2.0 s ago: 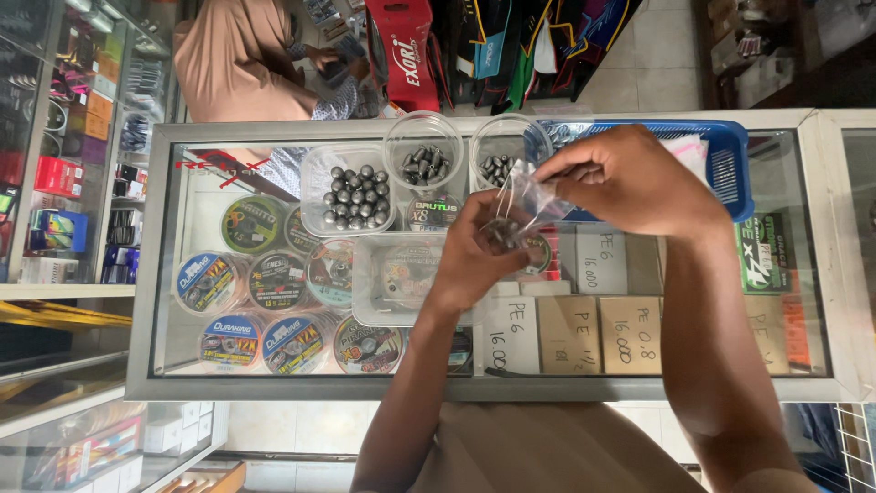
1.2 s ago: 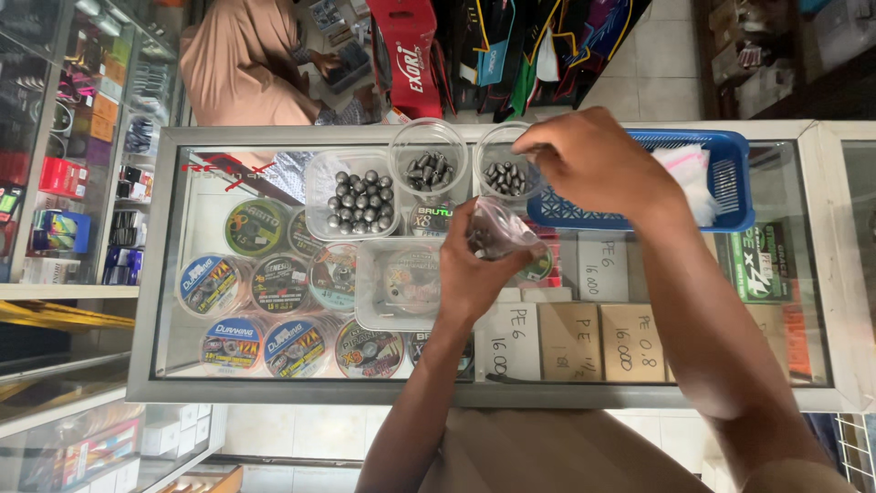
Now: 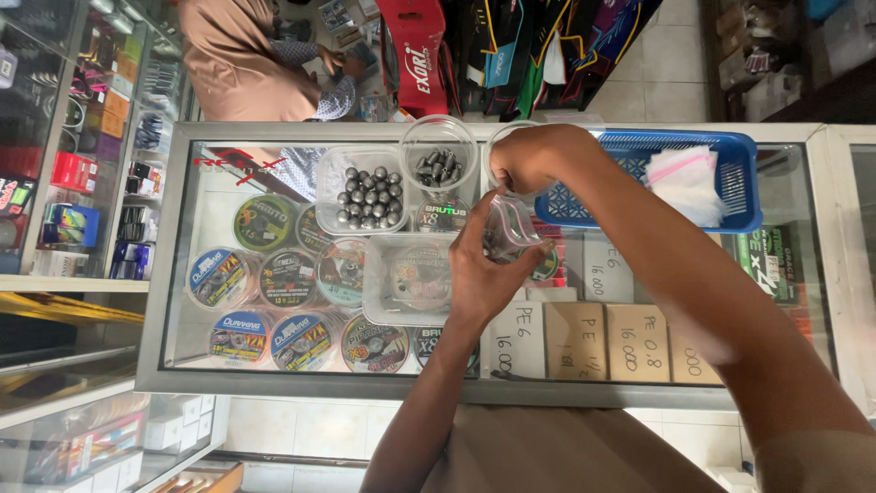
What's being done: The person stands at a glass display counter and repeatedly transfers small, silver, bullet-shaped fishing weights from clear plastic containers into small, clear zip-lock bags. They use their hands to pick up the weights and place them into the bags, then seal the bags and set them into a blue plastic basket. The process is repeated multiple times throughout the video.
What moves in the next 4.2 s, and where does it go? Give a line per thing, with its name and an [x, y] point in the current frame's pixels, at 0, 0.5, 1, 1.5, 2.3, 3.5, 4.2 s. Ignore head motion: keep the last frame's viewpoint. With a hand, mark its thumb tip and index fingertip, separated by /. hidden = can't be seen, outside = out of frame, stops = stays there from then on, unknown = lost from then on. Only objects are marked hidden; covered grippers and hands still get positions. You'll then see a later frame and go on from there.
left hand: [555, 242]/[501, 185] [551, 237]/[500, 186] [566, 233]/[515, 185] [544, 240]/[501, 195] [538, 240]/[494, 199] [537, 250]/[493, 205] [555, 246]/[504, 202]
right hand: [518, 188]/[513, 197] [519, 171]/[518, 168] [538, 200]/[558, 193] [578, 147]/[558, 145] [511, 182]/[512, 191] [513, 184]/[517, 188] [545, 223]/[530, 201]

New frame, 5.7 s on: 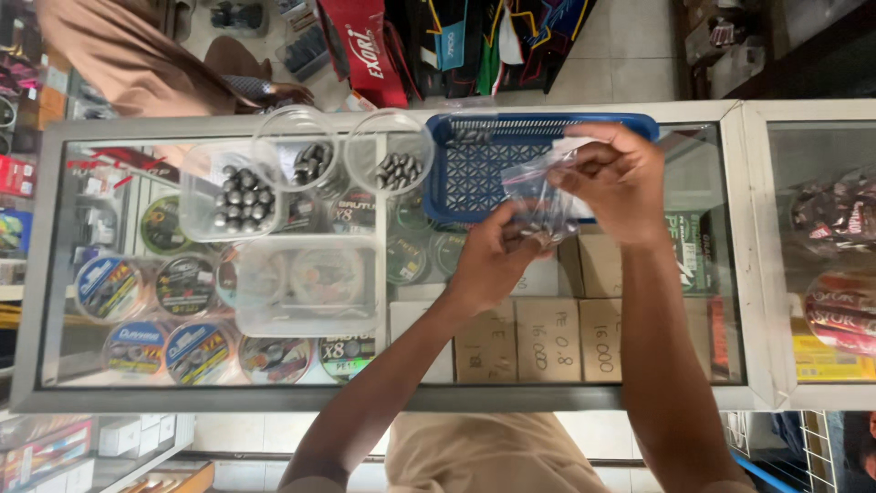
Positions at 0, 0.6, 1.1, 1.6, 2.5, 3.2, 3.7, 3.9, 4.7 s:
small clear zip-lock bag with pink seal: [538, 200] [538, 213] [548, 213] [549, 214] [534, 224] [534, 226] stops
left hand: [543, 235]/[544, 202] [551, 252]/[546, 224] [546, 252]/[547, 223] [535, 242]/[545, 228] [545, 256]/[543, 239] [549, 258]/[547, 243] [551, 255]/[550, 244] [552, 256]/[551, 246] [551, 259]/[552, 253]
right hand: [547, 181]/[569, 125] [548, 187]/[564, 161] [565, 178]/[581, 160] [566, 178]/[582, 165] [549, 188]/[566, 174] [559, 199]/[574, 152] [549, 207]/[568, 152] [552, 208]/[567, 153] [541, 212]/[553, 158]

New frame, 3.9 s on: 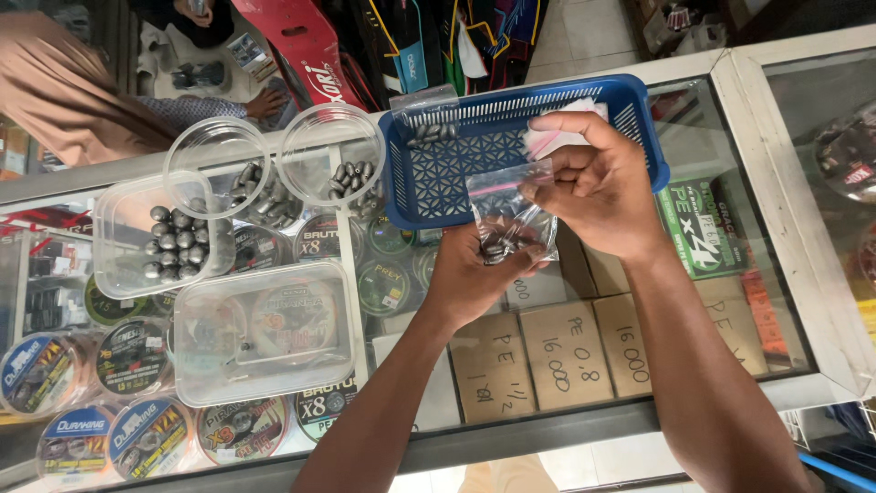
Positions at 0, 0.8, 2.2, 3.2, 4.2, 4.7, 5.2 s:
small clear zip-lock bag with pink seal: [512, 214] [517, 218] [521, 230] [492, 198] [418, 83] [422, 113] [422, 113]
left hand: [543, 250]/[540, 239] [542, 255]/[541, 248] [540, 261]/[542, 258] [480, 226]/[444, 188] [484, 190]/[456, 170] [489, 196]/[472, 178] [486, 209]/[476, 196]
right hand: [531, 192]/[538, 120] [518, 197]/[522, 127] [498, 208]/[503, 146] [511, 172]/[508, 152] [408, 71]/[400, 46] [557, 176]/[559, 150] [572, 161]/[570, 160]

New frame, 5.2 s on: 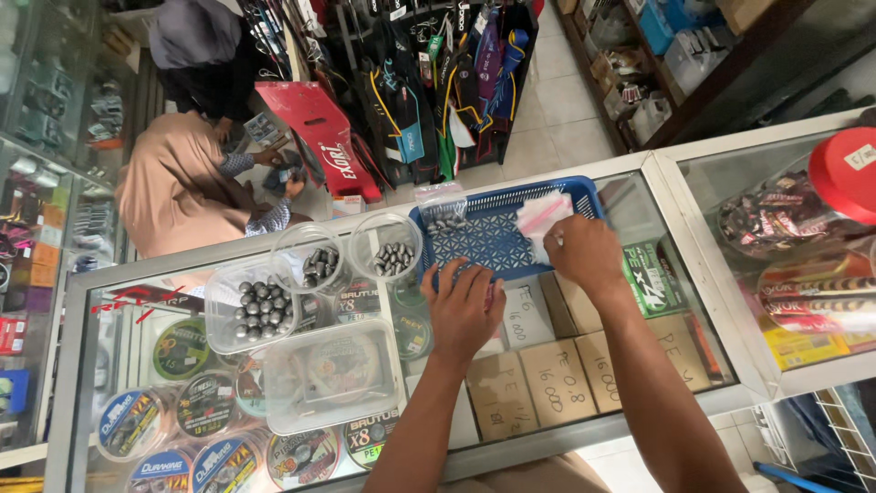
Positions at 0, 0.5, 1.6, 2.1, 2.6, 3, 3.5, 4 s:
small clear zip-lock bag with pink seal: hidden [547, 233] [452, 325] [415, 332] [390, 318] [386, 324] [368, 315] [404, 327]
left hand: [498, 282]/[490, 273] [498, 288]/[492, 279] [430, 324]/[419, 298] [420, 331]/[403, 322] [406, 338]/[396, 325] [398, 337]/[387, 329] [381, 330]/[382, 333] [424, 348]/[387, 293]
right hand: [551, 241]/[549, 239] [550, 240]/[552, 236] [476, 302]/[462, 287] [408, 343]/[408, 313] [430, 334]/[417, 321] [419, 332]/[411, 313] [414, 331]/[402, 331] [415, 346]/[408, 333]

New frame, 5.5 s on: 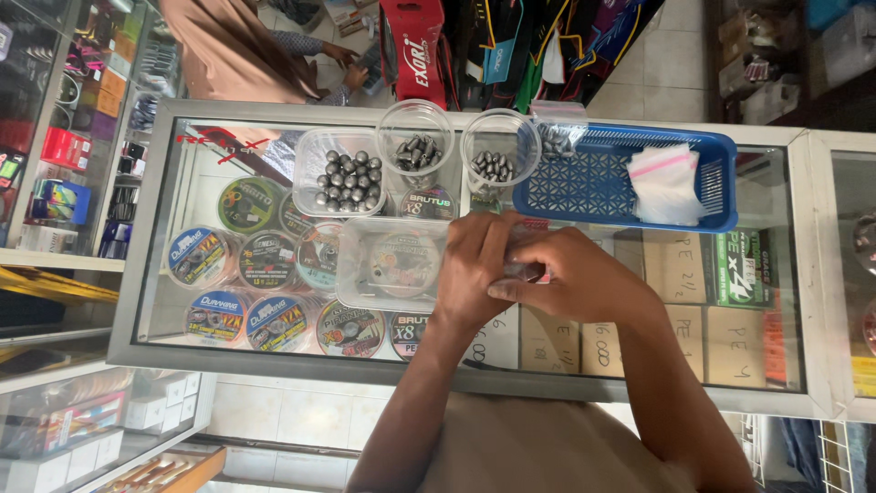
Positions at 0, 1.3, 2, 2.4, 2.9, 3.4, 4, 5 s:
small clear zip-lock bag with pink seal: [517, 255] [455, 215] [450, 207] [455, 214] [454, 214] [480, 213] [480, 215] [463, 203]
left hand: [531, 253]/[522, 217] [492, 216]/[457, 184] [481, 210]/[453, 181] [484, 216]/[454, 187] [489, 218]/[451, 184] [502, 211]/[467, 187] [507, 215]/[470, 193] [499, 198]/[447, 178]
right hand: [489, 293]/[507, 290] [519, 141]/[495, 148] [499, 169]/[492, 169] [501, 172]/[498, 177] [486, 166]/[478, 171] [481, 204]/[471, 195] [478, 201]/[454, 195] [492, 177]/[486, 181]

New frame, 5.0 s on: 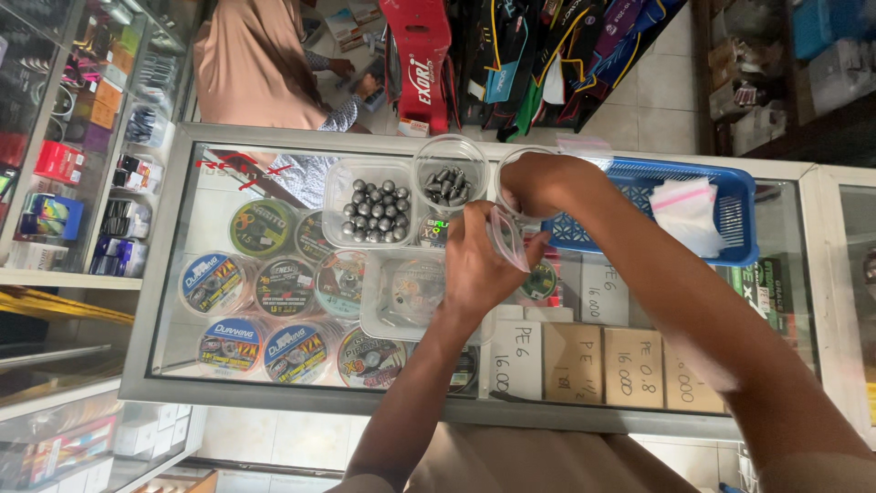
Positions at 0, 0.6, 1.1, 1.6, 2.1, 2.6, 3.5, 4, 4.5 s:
small clear zip-lock bag with pink seal: [508, 240] [513, 244] [521, 246] [528, 250] [529, 254] [513, 264] stops
left hand: [545, 235]/[492, 215] [554, 241]/[499, 221] [562, 242]/[507, 232] [544, 243]/[516, 234] [541, 250]/[516, 232] [542, 256]/[502, 245] [532, 254]/[495, 242] [536, 257]/[497, 247] [543, 259]/[499, 246]
right hand: [525, 208]/[518, 212] [528, 204]/[525, 215] [547, 205]/[536, 211] [534, 253]/[530, 234] [543, 262]/[526, 260] [580, 203]/[552, 196] [544, 237]/[540, 225] [527, 237]/[536, 229] [546, 228]/[534, 222]

